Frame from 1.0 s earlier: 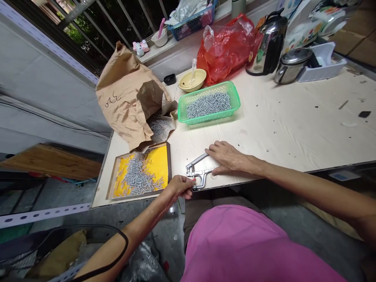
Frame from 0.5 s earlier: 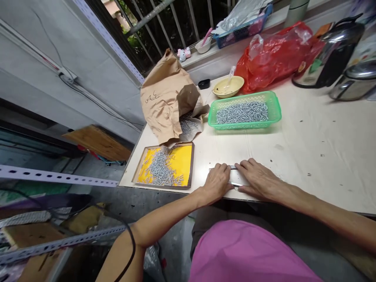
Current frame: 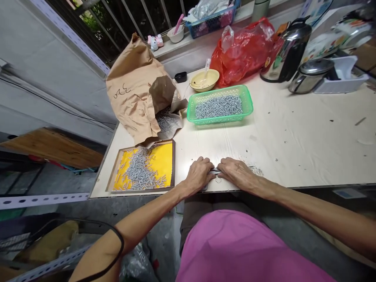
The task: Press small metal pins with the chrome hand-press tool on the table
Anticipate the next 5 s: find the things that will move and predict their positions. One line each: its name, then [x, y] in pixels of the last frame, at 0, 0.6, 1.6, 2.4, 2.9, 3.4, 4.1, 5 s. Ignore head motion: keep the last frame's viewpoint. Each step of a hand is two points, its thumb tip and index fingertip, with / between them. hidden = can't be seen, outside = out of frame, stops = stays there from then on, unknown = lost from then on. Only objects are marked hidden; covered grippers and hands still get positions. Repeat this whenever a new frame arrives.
chrome hand-press pliers: [214, 172] [203, 174] [202, 179] [207, 171] [205, 172] [206, 171] [207, 172] [218, 167]
left hand: [214, 176]/[213, 171] [234, 194]/[234, 181] [153, 174]/[152, 179] [158, 168]/[159, 168] [192, 174]/[192, 177] [197, 178]/[196, 184] [199, 180]/[196, 186] [217, 175]/[217, 158]
right hand: [220, 174]/[222, 173] [218, 158]/[219, 158] [204, 105]/[201, 101] [217, 176]/[218, 177] [218, 176]/[218, 176] [218, 175]/[218, 176] [217, 181]/[210, 154] [224, 176]/[220, 160]

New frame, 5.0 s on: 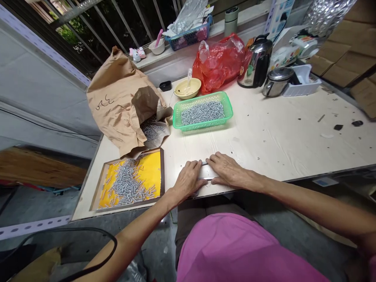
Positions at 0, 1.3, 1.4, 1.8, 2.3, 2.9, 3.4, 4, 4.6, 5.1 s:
chrome hand-press pliers: [204, 172] [189, 172] [186, 173] [178, 162] [178, 162] [187, 171] [195, 171] stops
left hand: [206, 180]/[205, 163] [225, 184]/[222, 171] [226, 185]/[222, 171] [179, 185]/[181, 185] [159, 175]/[161, 177] [177, 174]/[177, 176] [189, 175]/[186, 180] [191, 180]/[186, 185] [193, 185]/[187, 191] [190, 184]/[186, 192]
right hand: [213, 181]/[208, 165] [203, 148]/[203, 149] [195, 158]/[194, 158] [185, 183]/[188, 182] [176, 178]/[177, 178] [196, 177]/[197, 172] [208, 174]/[210, 174] [209, 173]/[210, 175] [211, 181]/[201, 156] [206, 175]/[204, 160]

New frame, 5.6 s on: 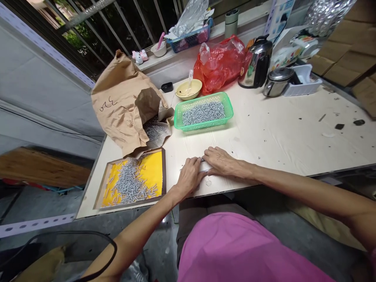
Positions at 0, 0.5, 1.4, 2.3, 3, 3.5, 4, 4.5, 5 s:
chrome hand-press pliers: [203, 165] [203, 168] [194, 174] [195, 178] [195, 176] [194, 175] [195, 176] [194, 176] [199, 173]
left hand: [205, 172]/[203, 160] [204, 172]/[203, 171] [226, 192]/[222, 177] [144, 184]/[148, 184] [172, 182]/[174, 184] [188, 180]/[186, 186] [187, 184]/[186, 189] [188, 185]/[186, 190] [199, 181]/[198, 168]
right hand: [207, 173]/[206, 162] [205, 171]/[208, 171] [201, 154]/[203, 154] [194, 126]/[188, 115] [206, 181]/[204, 180] [208, 178]/[207, 178] [208, 181]/[204, 173] [203, 182]/[195, 161] [205, 182]/[196, 164]

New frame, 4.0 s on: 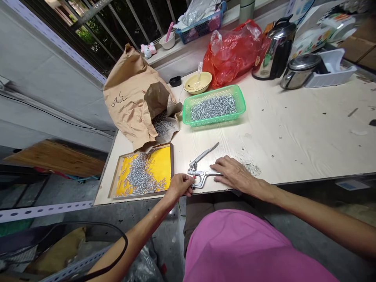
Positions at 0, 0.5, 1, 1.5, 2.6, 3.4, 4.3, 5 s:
chrome hand-press pliers: [202, 172] [202, 172] [207, 168] [214, 161] [202, 166] [199, 173] [203, 167] [204, 167]
left hand: [195, 179]/[194, 183] [195, 180]/[194, 185] [207, 177]/[206, 164] [215, 167]/[216, 159] [231, 182]/[229, 168] [188, 179]/[192, 173] [192, 171]/[191, 174] [201, 174]/[193, 181]
right hand: [216, 177]/[211, 169] [211, 178]/[203, 156] [212, 178]/[204, 159] [219, 169]/[218, 160] [214, 143]/[216, 144] [182, 135]/[182, 137] [218, 171]/[217, 172] [222, 168]/[221, 172]

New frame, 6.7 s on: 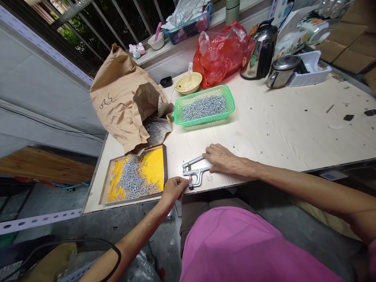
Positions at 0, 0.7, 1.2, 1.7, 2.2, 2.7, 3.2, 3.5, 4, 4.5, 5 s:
chrome hand-press pliers: [197, 170] [210, 164] [208, 159] [194, 170] [190, 180] [191, 172] [195, 170] [196, 172] stops
left hand: [191, 179]/[187, 187] [209, 172]/[209, 160] [210, 166]/[207, 156] [231, 188]/[225, 170] [224, 189]/[222, 174] [154, 184]/[157, 187] [168, 174]/[170, 177] [190, 175]/[189, 179] [192, 177]/[188, 185] [194, 179]/[186, 185] [196, 183]/[187, 190]
right hand: [211, 170]/[208, 161] [218, 170]/[217, 163] [214, 164]/[213, 155] [202, 151]/[201, 150] [168, 174]/[170, 174] [195, 148]/[189, 143] [212, 173]/[212, 174] [214, 172]/[213, 175] [215, 171]/[214, 175] [217, 172]/[215, 176] [212, 179]/[203, 152]

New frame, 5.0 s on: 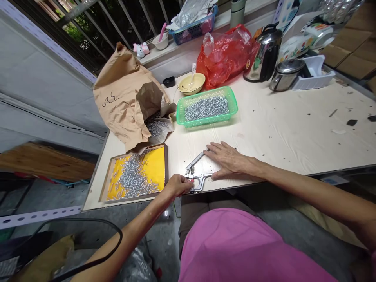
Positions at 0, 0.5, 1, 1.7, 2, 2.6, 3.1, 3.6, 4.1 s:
chrome hand-press pliers: [200, 173] [202, 171] [210, 163] [190, 169] [185, 171] [167, 180] [167, 180] [188, 172] [195, 167]
left hand: [197, 184]/[187, 191] [203, 180]/[201, 171] [211, 171]/[209, 162] [217, 177]/[217, 167] [222, 182]/[220, 170] [222, 189]/[219, 175] [143, 168]/[146, 168] [155, 164]/[157, 165] [188, 171]/[187, 176]
right hand: [213, 180]/[205, 153] [212, 177]/[207, 163] [217, 169]/[216, 163] [214, 156]/[214, 152] [207, 145]/[207, 145] [183, 178]/[186, 180] [183, 117]/[180, 113] [212, 174]/[211, 174] [215, 171]/[217, 173]

